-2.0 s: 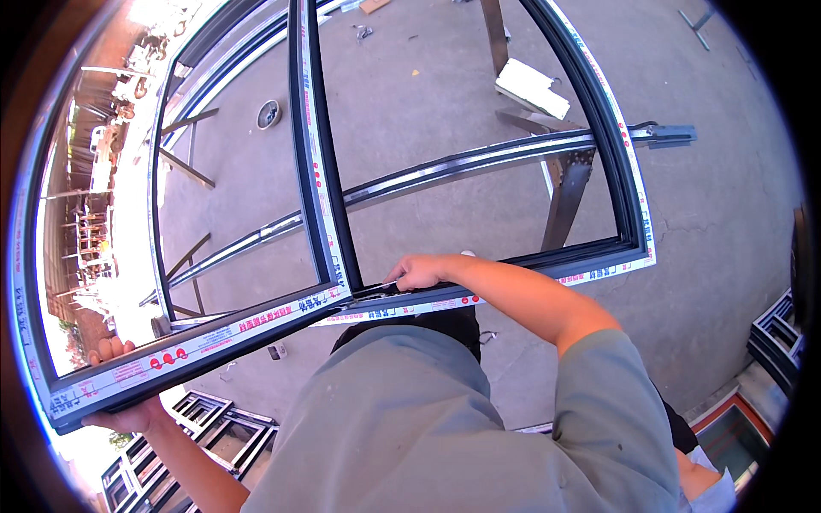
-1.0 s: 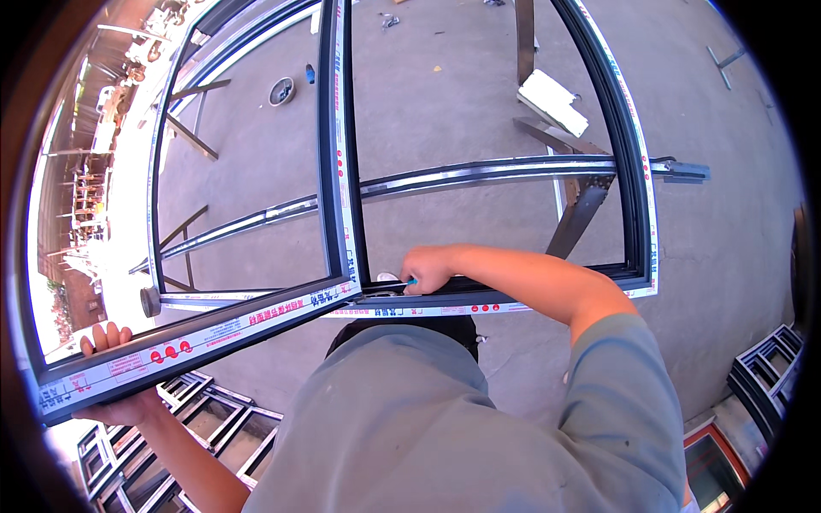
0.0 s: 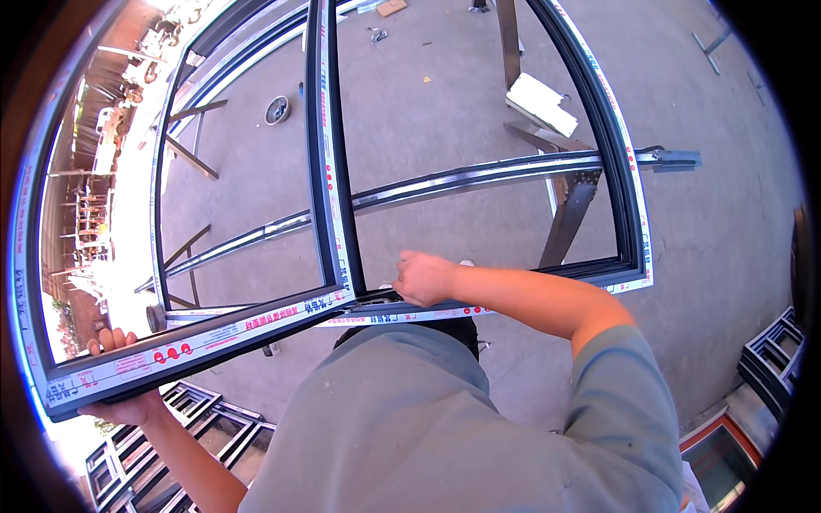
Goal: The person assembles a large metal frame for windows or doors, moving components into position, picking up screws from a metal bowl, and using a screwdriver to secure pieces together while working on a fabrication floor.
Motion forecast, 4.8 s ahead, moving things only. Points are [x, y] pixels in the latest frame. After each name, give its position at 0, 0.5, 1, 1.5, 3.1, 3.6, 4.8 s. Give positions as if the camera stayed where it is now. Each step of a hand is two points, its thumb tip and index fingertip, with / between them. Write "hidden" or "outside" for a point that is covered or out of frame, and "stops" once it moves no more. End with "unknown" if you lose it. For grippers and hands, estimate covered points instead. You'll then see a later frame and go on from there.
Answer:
black aluminum window sash with printed tape: [177, 177] [174, 181] [175, 181] [173, 180] [133, 206] [111, 228] [173, 199]
teal T-handle screwdriver: [394, 285] [392, 288] [393, 287] [392, 288] [417, 235] [439, 254] [413, 245]
left hand: [83, 411]/[99, 343] [83, 414]/[95, 346] [82, 415]/[95, 347] [84, 415]/[91, 347] [88, 411]/[103, 341] [92, 375]/[90, 324] [89, 420]/[107, 369]
right hand: [406, 294]/[412, 288] [405, 297]/[411, 292] [407, 298]/[411, 292] [406, 298]/[411, 293] [423, 245]/[423, 233] [439, 259]/[449, 249] [398, 226]/[405, 233]

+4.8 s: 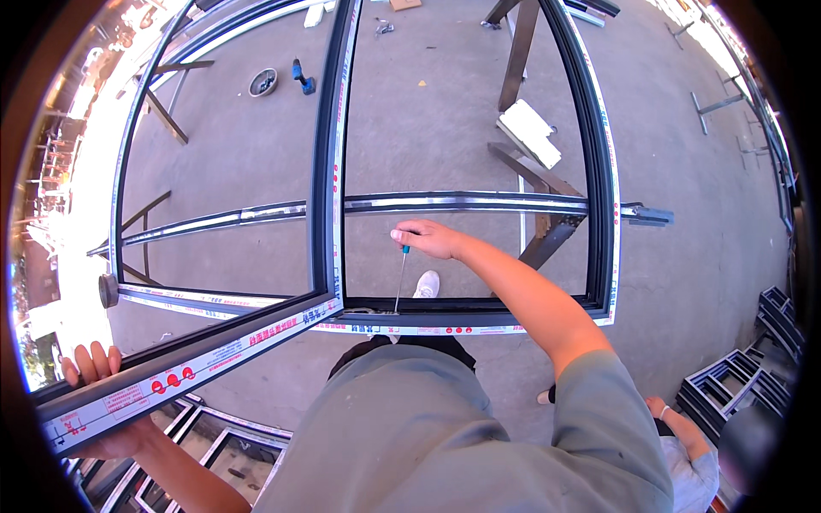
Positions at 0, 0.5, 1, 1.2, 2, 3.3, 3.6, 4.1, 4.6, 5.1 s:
black aluminum window sash with printed tape: [167, 173] [172, 170] [173, 177] [165, 179] [135, 202] [146, 188] [156, 185] [158, 185] [155, 184] [139, 166]
teal T-handle screwdriver: [404, 259] [389, 258] [394, 262] [396, 266] [402, 263] [362, 233] [358, 243] stops
right hand: [394, 238]/[396, 244] [383, 233]/[382, 243] [385, 234]/[389, 240] [383, 236]/[394, 235] [383, 238]/[396, 232] [355, 222]/[367, 221] [351, 235]/[357, 231] [347, 237]/[344, 231] [345, 242]/[349, 238] [345, 233]/[340, 230]

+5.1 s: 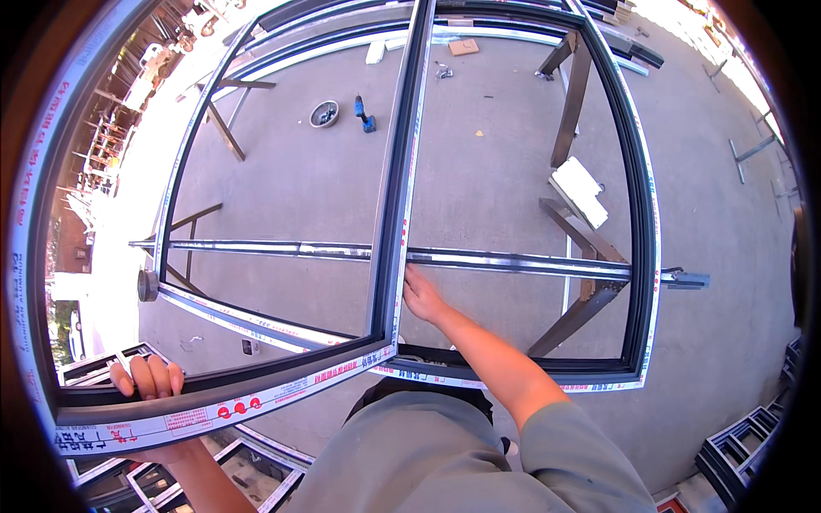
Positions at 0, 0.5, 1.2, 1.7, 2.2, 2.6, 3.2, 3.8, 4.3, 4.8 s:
black aluminum window sash with printed tape: [218, 192] [213, 132] [214, 113] [250, 95] [249, 111] [267, 103] [248, 107] [256, 99] [246, 108] [257, 100]
teal T-handle screwdriver: [408, 296] [406, 298] [411, 285] [419, 282] [411, 271] [421, 264] [422, 261] [421, 261] [433, 239] [438, 263]
left hand: [102, 449]/[131, 393] [97, 428]/[139, 388] [105, 420]/[143, 379] [102, 418]/[134, 378] [105, 363]/[128, 316] [105, 336]/[136, 273] [115, 349]/[148, 288] [130, 339]/[151, 295] [139, 340]/[155, 300] [156, 316]/[179, 285]
right hand: [402, 281]/[397, 277] [403, 288]/[405, 284] [404, 285]/[400, 279] [406, 266]/[399, 265] [410, 254]/[407, 261] [425, 250]/[410, 254] [427, 249]/[415, 251] [426, 248]/[415, 250] [447, 222]/[431, 227] [429, 245]/[420, 252]

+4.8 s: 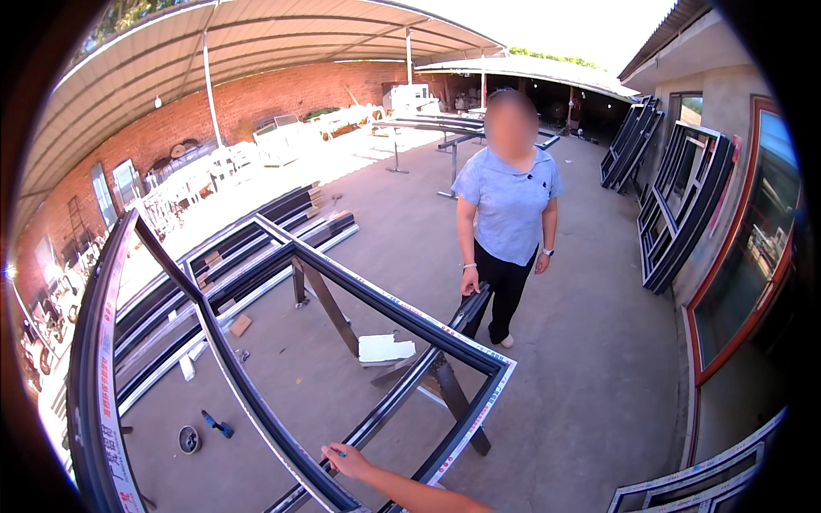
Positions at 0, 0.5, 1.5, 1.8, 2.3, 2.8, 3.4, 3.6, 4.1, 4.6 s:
black aluminum window sash with printed tape: [180, 404] [189, 400] [191, 401] [184, 404] [196, 402] [195, 406] [183, 432] [179, 435] [182, 447] [181, 465]
teal T-handle screwdriver: [339, 454] [407, 477] [444, 489] [455, 492] [414, 511] outside outside outside outside outside
right hand: [323, 448]/[324, 459] [392, 471]/[390, 479] [429, 487]/[428, 489] [441, 492]/[438, 493] outside/[391, 506] outside outside outside outside outside

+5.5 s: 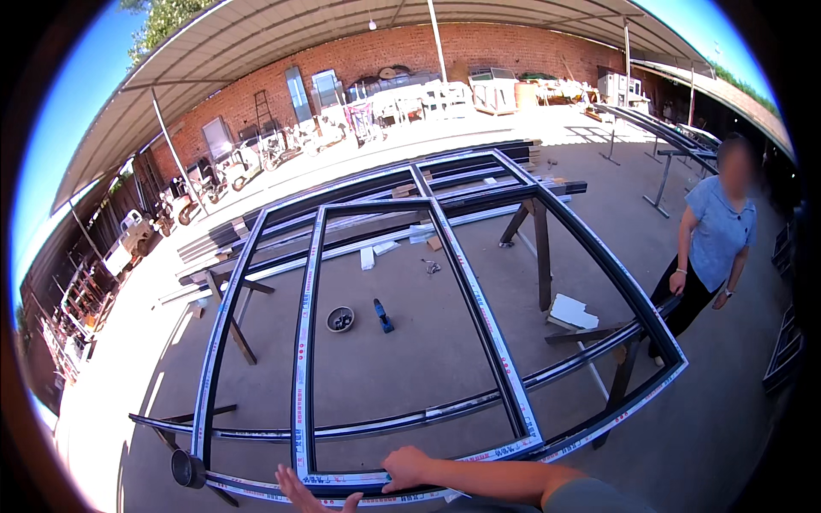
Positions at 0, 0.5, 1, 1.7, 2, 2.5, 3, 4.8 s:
black aluminum window sash with printed tape: [398, 333] [412, 343] [410, 353] [398, 308] stops
teal T-handle screwdriver: hidden hidden [488, 450] [595, 491] outside [687, 506] [768, 365] [767, 294]
left hand: [366, 487]/[307, 461] [380, 489]/[365, 471] [380, 492]/[361, 472] [485, 487]/[492, 465] outside/[600, 509] [686, 501]/[689, 496] [764, 362]/[763, 364] [759, 292]/[756, 295]
right hand: [389, 491]/[395, 473] [390, 489]/[395, 475] [475, 451]/[481, 442] [588, 491]/[586, 499] outside [695, 504]/[686, 500] [720, 474]/[715, 476] [770, 291]/[767, 294]

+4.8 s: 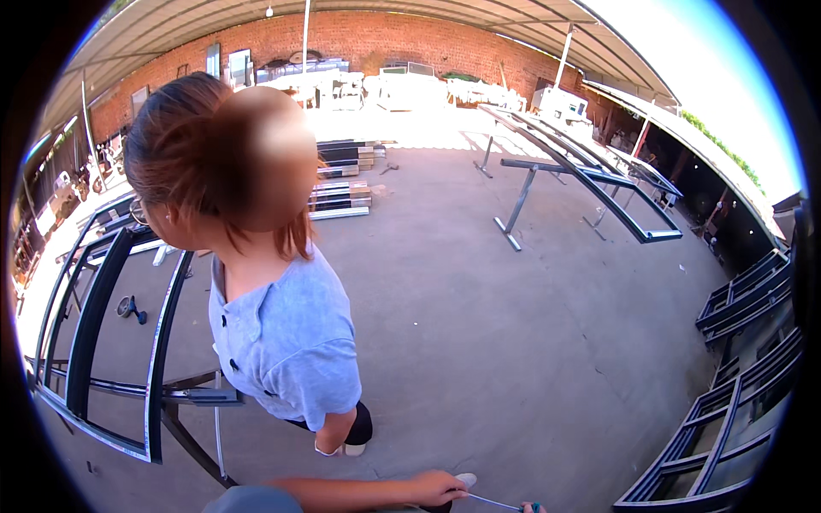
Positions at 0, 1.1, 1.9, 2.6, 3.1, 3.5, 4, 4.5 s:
teal T-handle screwdriver: [511, 505] [495, 221] [385, 161] [316, 150] [285, 144] [256, 157] [241, 177] [237, 209]
left hand: [465, 495]/[467, 491] [432, 244]/[428, 248] [366, 208]/[363, 215] [317, 193]/[317, 198] [271, 171]/[272, 176] [259, 181]/[259, 188] [310, 202]/[312, 210] [342, 233]/[346, 242]
right hand: [523, 503]/[522, 499] [490, 228]/[491, 234] [382, 162]/[384, 167] [314, 152]/[315, 154] [283, 146]/[284, 149] [256, 159]/[258, 160] [241, 179]/[244, 180] [237, 211]/[236, 210]

